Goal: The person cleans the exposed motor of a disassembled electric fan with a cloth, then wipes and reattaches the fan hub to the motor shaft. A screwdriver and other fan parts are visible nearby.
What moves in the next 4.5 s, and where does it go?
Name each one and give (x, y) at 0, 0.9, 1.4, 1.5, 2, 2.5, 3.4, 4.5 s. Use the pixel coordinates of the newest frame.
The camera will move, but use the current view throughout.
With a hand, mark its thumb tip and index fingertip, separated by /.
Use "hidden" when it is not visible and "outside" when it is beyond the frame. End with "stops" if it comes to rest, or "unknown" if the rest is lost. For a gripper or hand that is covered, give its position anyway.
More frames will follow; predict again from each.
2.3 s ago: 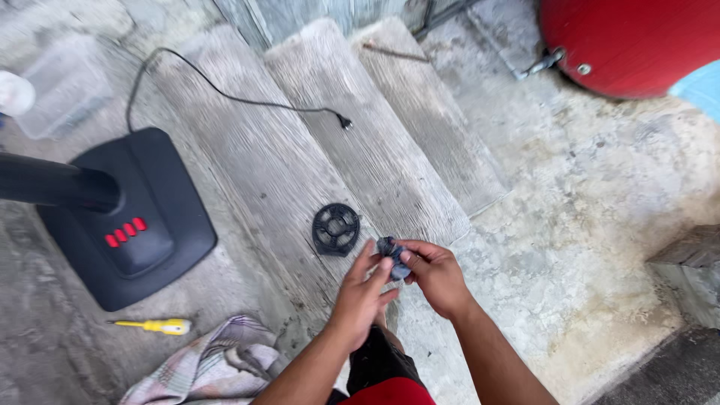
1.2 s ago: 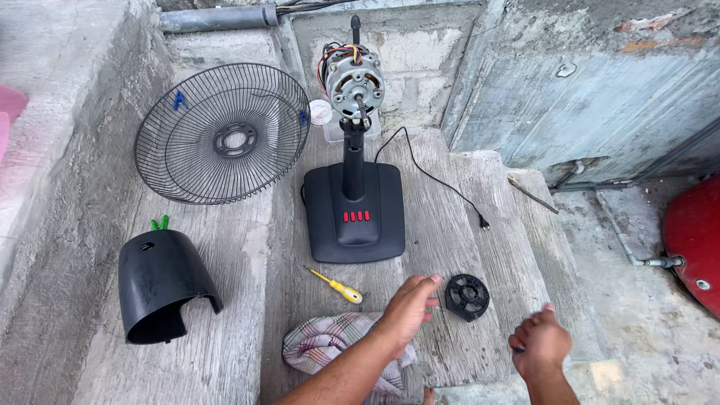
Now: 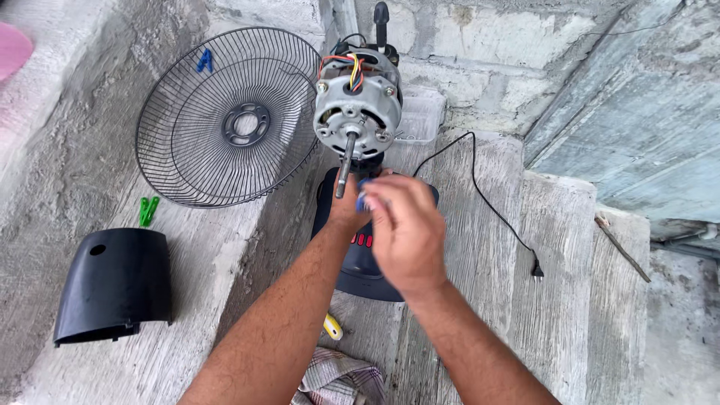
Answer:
blue patterned rag: (363, 197) (344, 187) (360, 187) (354, 201) (446, 190) (418, 231) (389, 189) (416, 215)
black fan stand with exposed motor: (362, 158) (366, 161) (362, 159) (364, 163) (373, 184) (395, 195) (391, 163) (397, 180)
left hand: (380, 177)/(379, 172) (368, 168)/(371, 169) (373, 179)/(368, 166) (371, 176)/(368, 162) (397, 208)/(398, 168) (379, 224)/(395, 203) (387, 201)/(399, 176) (388, 209)/(401, 180)
right hand: (376, 193)/(382, 181) (366, 197)/(356, 179) (370, 197)/(365, 184) (365, 205)/(359, 191) (446, 191)/(450, 173) (426, 212)/(431, 201) (371, 187)/(397, 170) (410, 209)/(423, 200)

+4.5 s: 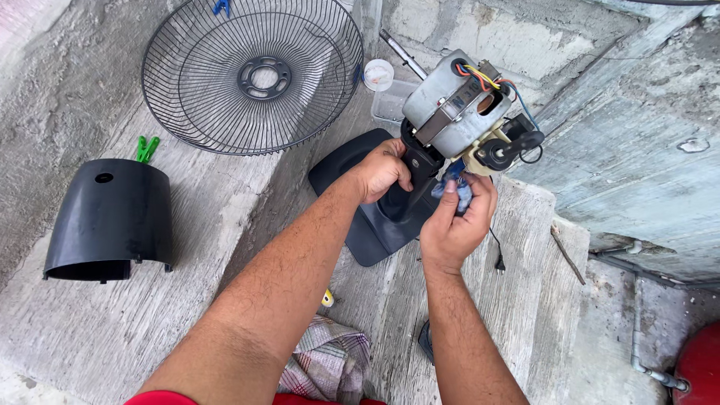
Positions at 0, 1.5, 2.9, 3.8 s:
blue patterned rag: (454, 189) (444, 174) (458, 187) (480, 185)
left hand: (411, 185)/(428, 160) (456, 139)/(444, 63) (414, 125)/(417, 81) (438, 190)/(423, 148)
right hand: (451, 183)/(463, 176) (422, 165)/(447, 156) (440, 189)/(466, 167) (477, 185)/(509, 157)

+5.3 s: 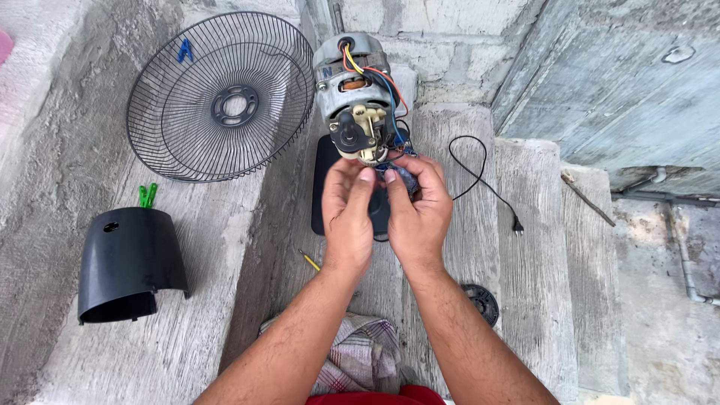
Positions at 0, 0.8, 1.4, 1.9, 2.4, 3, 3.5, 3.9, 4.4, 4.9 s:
blue patterned rag: (398, 175) (403, 181) (413, 128) (423, 127) (443, 89) (359, 132) (362, 224) (338, 288) (301, 302) (266, 290)
black fan stand with exposed motor: (360, 141) (359, 136) (345, 134) (341, 136) (351, 139) (368, 129) (357, 150) stops
left hand: (366, 174)/(362, 158) (366, 160)/(375, 155) (360, 157)/(371, 150) (364, 156)/(374, 147) (356, 155)/(367, 150) (360, 156)/(370, 147) (350, 217)/(370, 202) (314, 269)/(317, 289) (288, 290)/(294, 290) (263, 281)/(278, 273)
right hand: (391, 175)/(397, 161) (408, 180)/(419, 160) (408, 131)/(405, 117) (409, 124)/(418, 106) (440, 98)/(451, 69) (373, 129)/(370, 111) (377, 210)/(380, 206) (358, 288)/(356, 293) (319, 293)/(314, 280) (320, 345)/(322, 333)

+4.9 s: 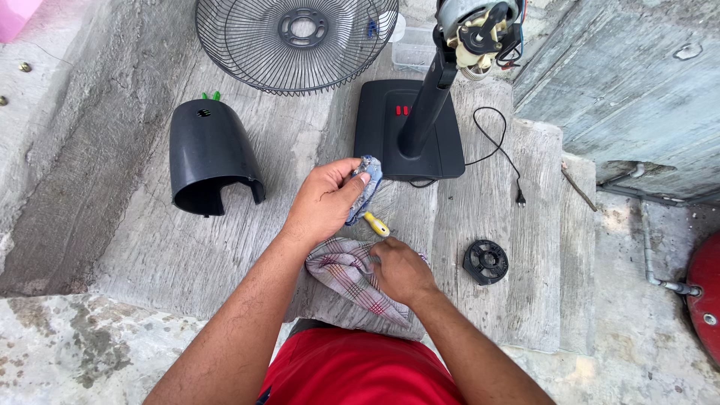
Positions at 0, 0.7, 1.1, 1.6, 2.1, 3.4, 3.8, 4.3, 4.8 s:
blue patterned rag: (364, 187) (352, 185) (387, 193) (389, 173) (417, 205) (399, 198) (425, 183) (459, 158) (421, 187)
yellow screwdriver: (375, 223) (411, 213) (426, 209) (430, 202) hidden hidden (472, 232) hidden hidden
left hand: (367, 177)/(376, 174) (348, 179)/(356, 172) (386, 201)/(391, 186) (396, 173)/(400, 160) (428, 208)/(426, 207) (429, 149)/(432, 162) (427, 154)/(434, 168) (463, 161)/(455, 161) (443, 123)/(446, 140)
right hand: (374, 266)/(375, 256) (422, 235)/(416, 227) (426, 217)/(433, 216) (429, 215)/(430, 215) (435, 211)/(428, 198) (418, 246)/(417, 255) (461, 189)/(449, 201) (458, 196)/(451, 201) (446, 234)/(438, 243)

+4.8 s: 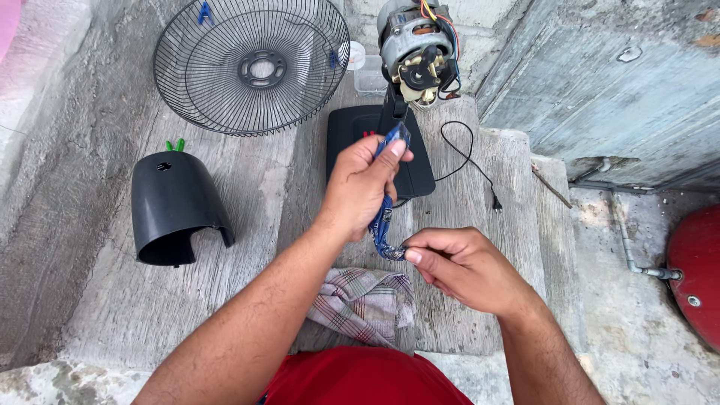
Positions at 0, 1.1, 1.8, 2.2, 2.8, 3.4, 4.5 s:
blue patterned rag: (384, 211) (384, 209) (400, 238) (407, 227) (398, 257) (415, 231) (442, 197)
yellow screwdriver: hidden (446, 267) (453, 269) (456, 258) (459, 265) (462, 273) (454, 251)
left hand: (397, 147)/(404, 162) (367, 167)/(361, 179) (411, 236)/(404, 222) (411, 226)/(401, 215) (402, 249)/(400, 249) (413, 226)/(413, 222) (432, 217)/(435, 204)
right hand: (413, 256)/(407, 265) (433, 222)/(423, 231) (429, 237)/(425, 253) (439, 223)/(431, 233) (433, 268)/(430, 281) (445, 238)/(433, 251) (453, 206)/(448, 184)

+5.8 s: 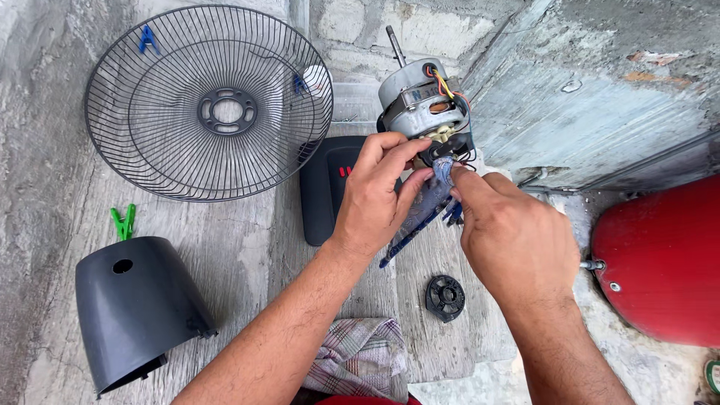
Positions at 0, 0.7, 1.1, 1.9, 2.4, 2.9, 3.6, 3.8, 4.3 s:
blue patterned rag: (434, 191) (443, 189) (445, 181) (402, 240) (362, 252) (442, 190) (390, 142) (397, 132) (391, 137)
black fan stand with exposed motor: (405, 129) (405, 132) (406, 135) (395, 164) stops
yellow screwdriver: hidden hidden hidden (433, 258) (338, 291) stops
left hand: (430, 177)/(427, 141) (431, 183)/(426, 143) (432, 181)/(426, 145) (405, 244)/(410, 220) (380, 250)/(372, 245) (429, 203)/(425, 189) (382, 151)/(375, 159) (383, 145)/(375, 151) (383, 149)/(376, 160)
right hand: (463, 194)/(457, 176) (462, 199)/(464, 182) (465, 190)/(462, 175) (419, 253)/(428, 245) (370, 281)/(386, 236) (475, 188)/(476, 179) (405, 129)/(445, 119) (414, 109)/(444, 100) (406, 119)/(438, 105)

